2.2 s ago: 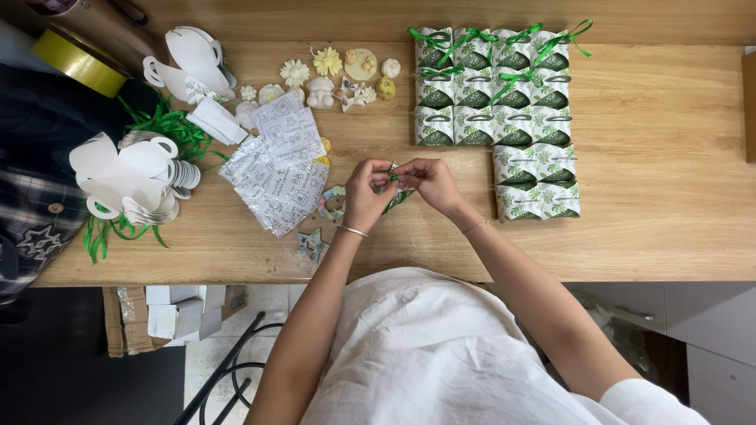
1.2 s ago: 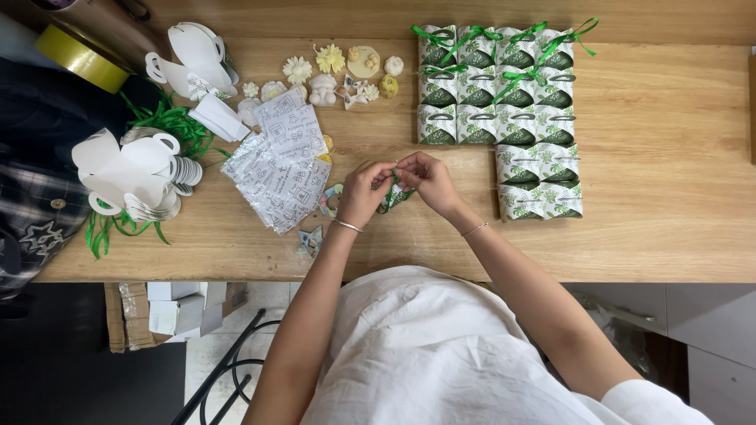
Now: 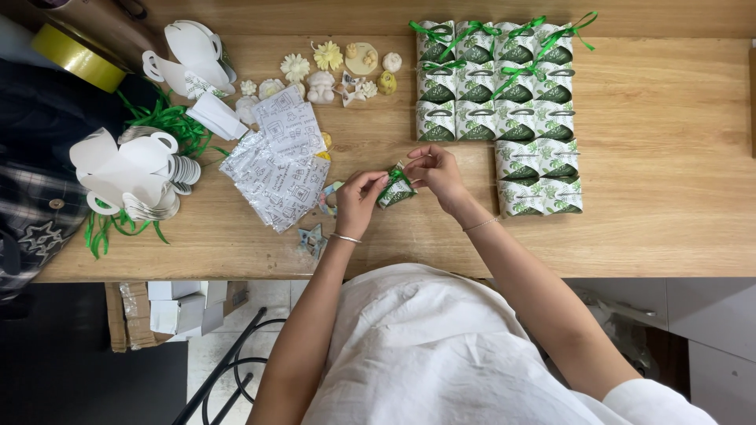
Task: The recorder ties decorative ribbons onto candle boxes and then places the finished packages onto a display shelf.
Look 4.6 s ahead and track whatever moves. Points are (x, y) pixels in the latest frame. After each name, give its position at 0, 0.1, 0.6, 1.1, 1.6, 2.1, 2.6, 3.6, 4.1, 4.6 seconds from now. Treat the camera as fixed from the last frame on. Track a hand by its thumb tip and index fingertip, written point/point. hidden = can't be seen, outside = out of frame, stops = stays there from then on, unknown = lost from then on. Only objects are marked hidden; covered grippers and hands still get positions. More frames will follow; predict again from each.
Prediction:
left hand: (385, 179)/(385, 173) (385, 179)/(385, 174) (372, 181)/(373, 178) (374, 178)/(371, 172) (374, 181)/(371, 169) (380, 185)/(382, 169) (376, 176)/(370, 175) (382, 176)/(378, 151) (390, 173)/(388, 167) (384, 169)/(384, 163)
right hand: (410, 172)/(411, 156) (411, 172)/(411, 158) (414, 172)/(412, 164) (413, 181)/(406, 165) (405, 188)/(408, 173) (401, 185)/(404, 178) (402, 175)/(406, 186) (410, 172)/(408, 178) stops

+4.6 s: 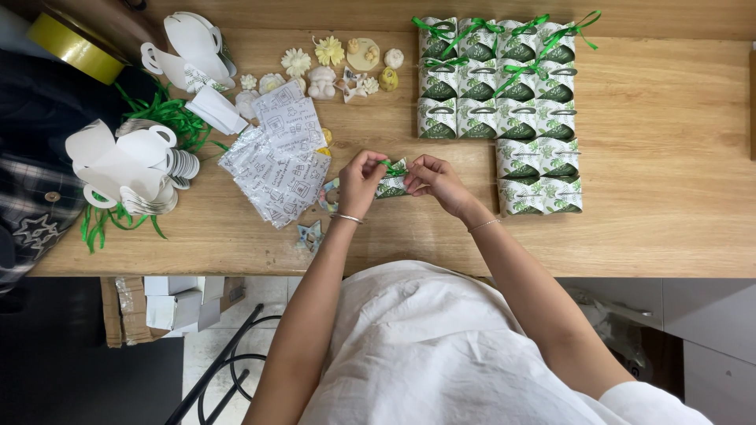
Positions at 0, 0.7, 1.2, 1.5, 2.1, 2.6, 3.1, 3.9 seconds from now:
left hand: (384, 165)/(384, 159) (380, 163)/(379, 160) (376, 161)/(378, 166) (376, 160)/(379, 162) (397, 172)/(382, 161) (397, 186)/(391, 195) (387, 186)/(367, 170) (380, 147)/(381, 153)
right hand: (412, 164)/(411, 172) (421, 166)/(417, 170) (419, 165)/(417, 171) (422, 163)/(419, 170) (403, 173)/(403, 162) (400, 170)/(405, 170) (406, 183)/(405, 179) (401, 172)/(401, 170)

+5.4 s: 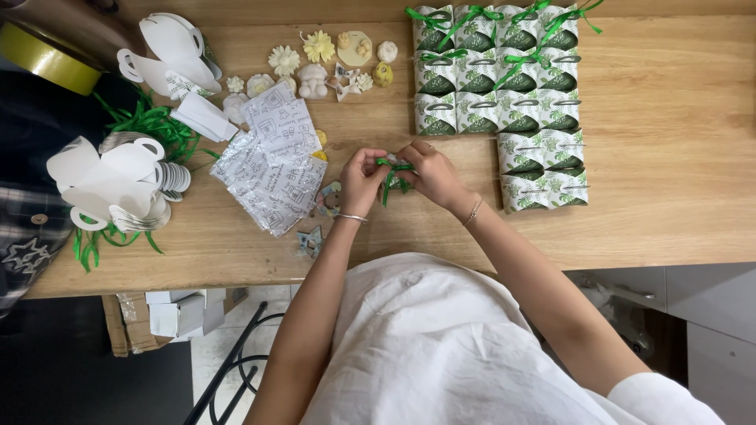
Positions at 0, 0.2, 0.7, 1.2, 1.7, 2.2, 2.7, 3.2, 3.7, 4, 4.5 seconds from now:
left hand: (389, 165)/(384, 154) (391, 164)/(386, 154) (387, 158)/(385, 158) (385, 156)/(381, 160) (381, 157)/(379, 154) (396, 148)/(391, 144) (383, 142)/(380, 143) (383, 192)/(384, 193) (378, 182)/(374, 184) stops
right hand: (400, 174)/(400, 158) (404, 167)/(401, 161) (407, 165)/(401, 158) (414, 164)/(410, 161) (407, 165)/(407, 151) (401, 172)/(402, 163) (403, 171)/(404, 164) (405, 169)/(403, 162) (410, 173)/(419, 166) (394, 176)/(403, 174) (404, 177)/(409, 175)

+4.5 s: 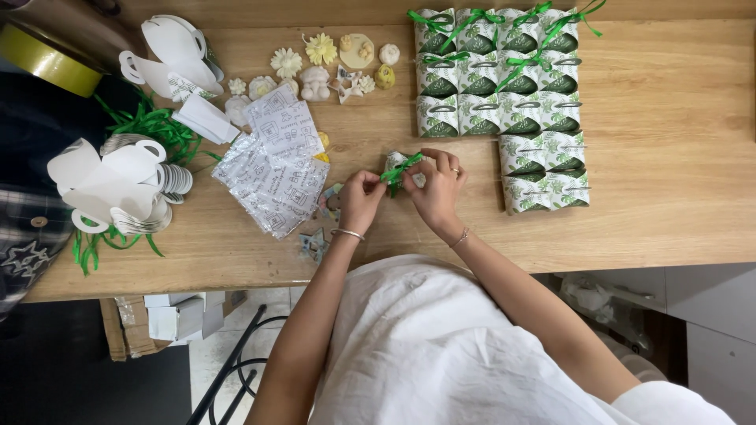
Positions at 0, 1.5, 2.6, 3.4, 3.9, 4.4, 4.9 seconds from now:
leaf-patterned candle box: (402, 170) (420, 173) (411, 177) stops
green satin ribbon: (397, 171) (419, 168) (410, 168) (415, 165) (407, 170) stops
left hand: (384, 182)/(379, 181) (409, 180)/(413, 168) (408, 169)/(401, 159) (412, 172)/(402, 146) (402, 167)/(395, 161) (399, 169)/(389, 166) (402, 170)/(400, 156)
right hand: (405, 177)/(411, 174) (419, 183)/(424, 174) (421, 172)/(424, 170) (423, 178)/(415, 149) (420, 174)/(423, 169) (424, 172)/(426, 170) (430, 175)/(431, 170)

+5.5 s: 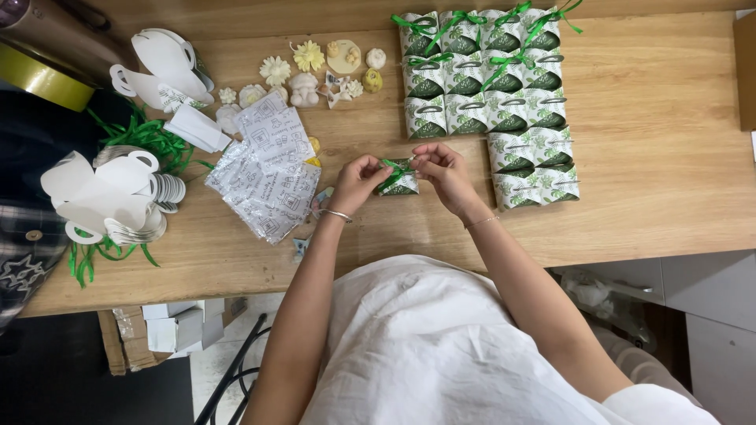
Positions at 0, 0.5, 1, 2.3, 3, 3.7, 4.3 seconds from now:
left hand: (390, 170)/(385, 173) (387, 187)/(383, 179) (388, 188)/(382, 182) (397, 165)/(395, 166) (397, 166)/(394, 165) (391, 198)/(392, 156) (393, 163)/(382, 164)
right hand: (420, 164)/(417, 151) (410, 183)/(416, 192) (406, 179)/(405, 182) (404, 178)/(403, 181) (407, 176)/(407, 177) (407, 177)/(410, 167) (404, 172)/(404, 165)

